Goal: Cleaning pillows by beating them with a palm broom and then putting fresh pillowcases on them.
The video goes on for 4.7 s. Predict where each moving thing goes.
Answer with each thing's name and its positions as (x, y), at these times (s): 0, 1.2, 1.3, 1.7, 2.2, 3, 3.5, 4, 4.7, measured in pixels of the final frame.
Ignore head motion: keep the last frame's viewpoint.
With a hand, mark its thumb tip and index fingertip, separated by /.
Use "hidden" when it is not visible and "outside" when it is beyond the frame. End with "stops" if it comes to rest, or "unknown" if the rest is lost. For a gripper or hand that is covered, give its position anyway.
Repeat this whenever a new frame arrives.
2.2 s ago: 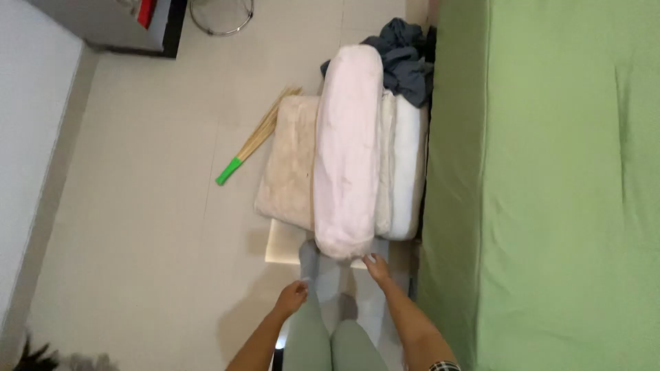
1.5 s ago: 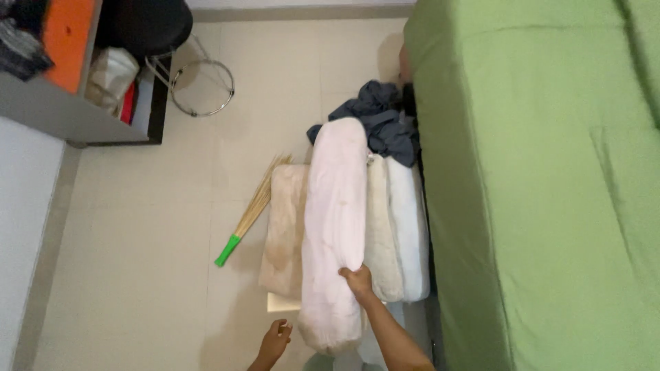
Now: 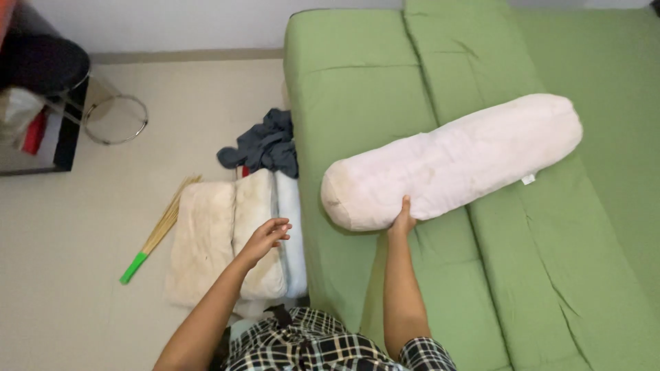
pale pink bolster: (454, 162) (380, 152) stops
peach stained pillow: (202, 242) (216, 143) (212, 141) (205, 145) (224, 182) (240, 109) (332, 79) (539, 125) (516, 131)
cream mottled pillow: (258, 222) (265, 134) (262, 133) (265, 144) (276, 168) (443, 41) (408, 58) stops
left hand: (283, 226)/(287, 221) (256, 195)/(248, 194) (250, 178)/(234, 176) (226, 161)/(212, 160) (219, 205)/(212, 199) (217, 144)/(205, 128) (315, 100)/(309, 76) (467, 143)/(491, 96) (407, 152)/(432, 139)
right hand: (407, 195)/(404, 200) (293, 189)/(304, 179) (284, 179)/(298, 169) (276, 176)/(292, 169) (277, 171)/(282, 158) (446, 92)/(469, 84) (423, 132)/(450, 108) (563, 142)/(578, 143) (478, 128)/(503, 120)

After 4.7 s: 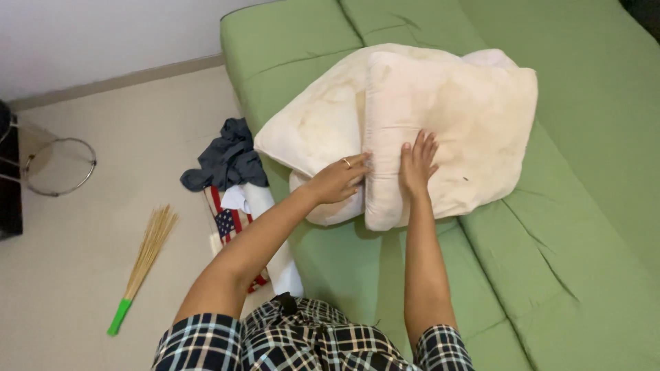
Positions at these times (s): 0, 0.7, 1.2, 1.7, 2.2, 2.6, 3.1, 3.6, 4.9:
peach stained pillow: (449, 134) (476, 114) stops
white bolster: (276, 247) (276, 247) (259, 241) (258, 273) (252, 335) (295, 195) outside (584, 214) hidden
American flag pillow: (232, 227) (232, 227) (232, 227) (232, 227) (232, 227) (232, 227) (232, 227) (232, 227) (219, 260)
left hand: (355, 194)/(373, 169) (247, 343)/(247, 338) (225, 368)/(226, 364) outside (231, 361)/(239, 357) (270, 227)/(293, 223) (586, 258)/(557, 184) (455, 287)/(462, 246) (194, 364)/(195, 355)
right hand: (412, 143)/(431, 127) (250, 276)/(246, 260) (260, 291)/(290, 261) (263, 317)/(275, 295) (275, 359)/(275, 341) (397, 364)/(399, 336) (632, 302)/(634, 282) (510, 257)/(519, 269) (271, 281)/(274, 291)

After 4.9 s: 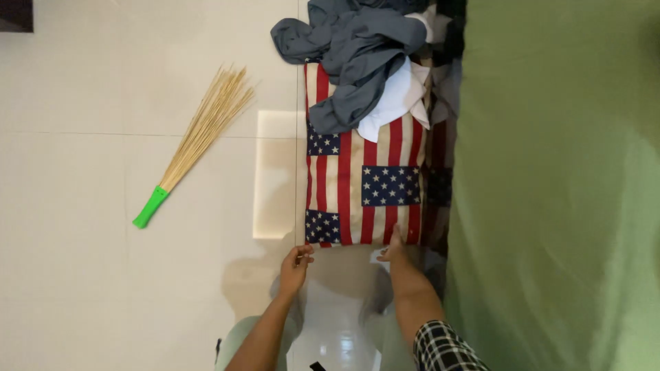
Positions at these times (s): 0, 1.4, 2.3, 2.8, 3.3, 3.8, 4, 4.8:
American flag pillow: (366, 170) outside outside outside outside stops
bundle of dark grey pillowcases: (356, 54) (356, 54) (356, 54) (356, 54) (356, 54) (356, 54) (356, 54) (352, 147)
left hand: (306, 251)/(309, 244) (378, 229)/(381, 215) outside (578, 300)/(576, 301) (480, 237)/(482, 235) (399, 213)/(403, 217) (383, 199)/(388, 202) (359, 204)/(365, 229)

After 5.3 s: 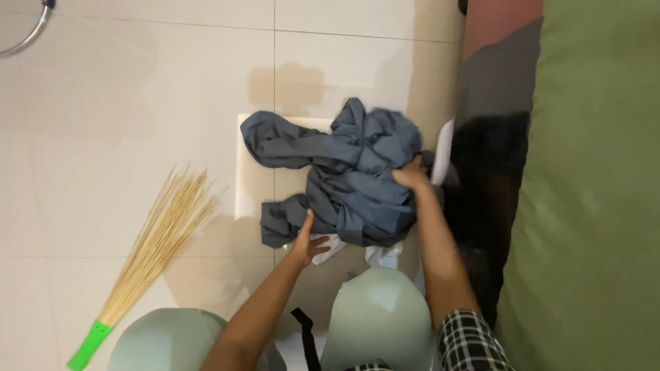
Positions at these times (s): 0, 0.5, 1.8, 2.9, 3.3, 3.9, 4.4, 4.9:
bundle of dark grey pillowcases: (345, 175) (340, 164) outside outside outside stops
small white cloth: hidden hidden hidden (442, 84) (442, 84) (442, 84) (409, 118) (346, 158)
palm broom with green handle: (144, 263) (144, 263) hidden hidden hidden hidden (172, 131) (201, 165)
left hand: (310, 210)/(315, 219) (312, 166)/(318, 168) outside outside outside (312, 214)/(314, 200) (228, 123)/(200, 95) (228, 146)/(224, 134)
right hand: (387, 166)/(409, 154) (358, 156)/(358, 140) outside outside outside (365, 303)/(377, 300) (388, 126)/(422, 113) (358, 155)/(366, 152)

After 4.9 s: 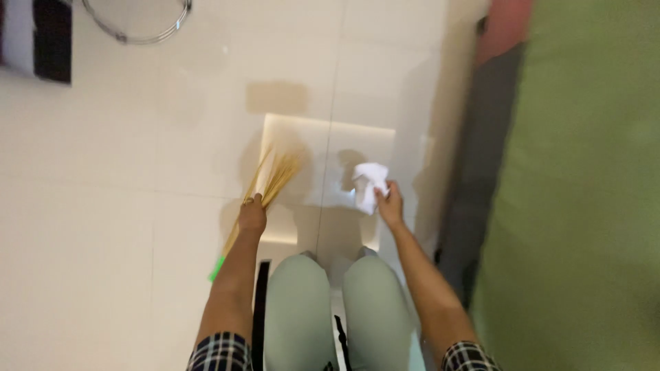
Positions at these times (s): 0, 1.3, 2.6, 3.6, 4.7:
cream mottled pillow: (655, 342) (655, 342) (655, 342) outside outside
palm broom with green handle: (253, 206) hidden outside outside hidden

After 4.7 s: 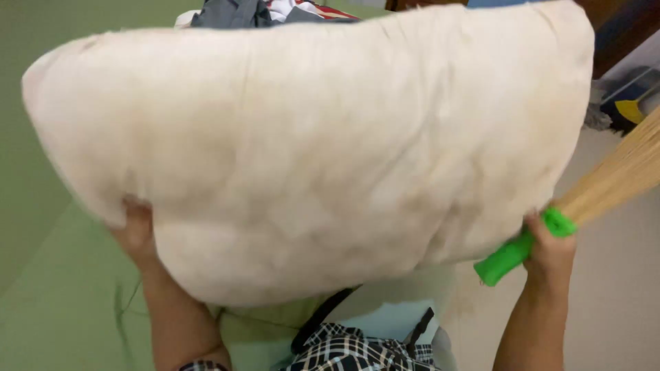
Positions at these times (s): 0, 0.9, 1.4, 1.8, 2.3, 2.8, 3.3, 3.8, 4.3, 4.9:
cream mottled pillow: (309, 155) (352, 124) (380, 130) (406, 87) (333, 76) (332, 69) (337, 67) (337, 80) stops
palm broom with green handle: (598, 191) (606, 258) (623, 270) (548, 138) (577, 134) (394, 111) (301, 137) (399, 137) (598, 235) (630, 240)
left hand: (156, 161)/(152, 157) (269, 135)/(263, 140) (309, 118)/(302, 115) (337, 33)/(334, 25) (228, 56)/(222, 68) (302, 179)/(282, 162) (293, 171)/(280, 163) (339, 109)/(317, 68) (315, 94)/(289, 59) (316, 93)/(288, 61)
right hand: (524, 219)/(534, 213) (496, 226)/(521, 227) (479, 245)/(520, 243) (472, 261)/(508, 236) (444, 214)/(486, 196) (418, 215)/(436, 172) (363, 230)/(364, 195) (406, 223)/(429, 198) (481, 195)/(530, 209) (522, 194)/(572, 214)

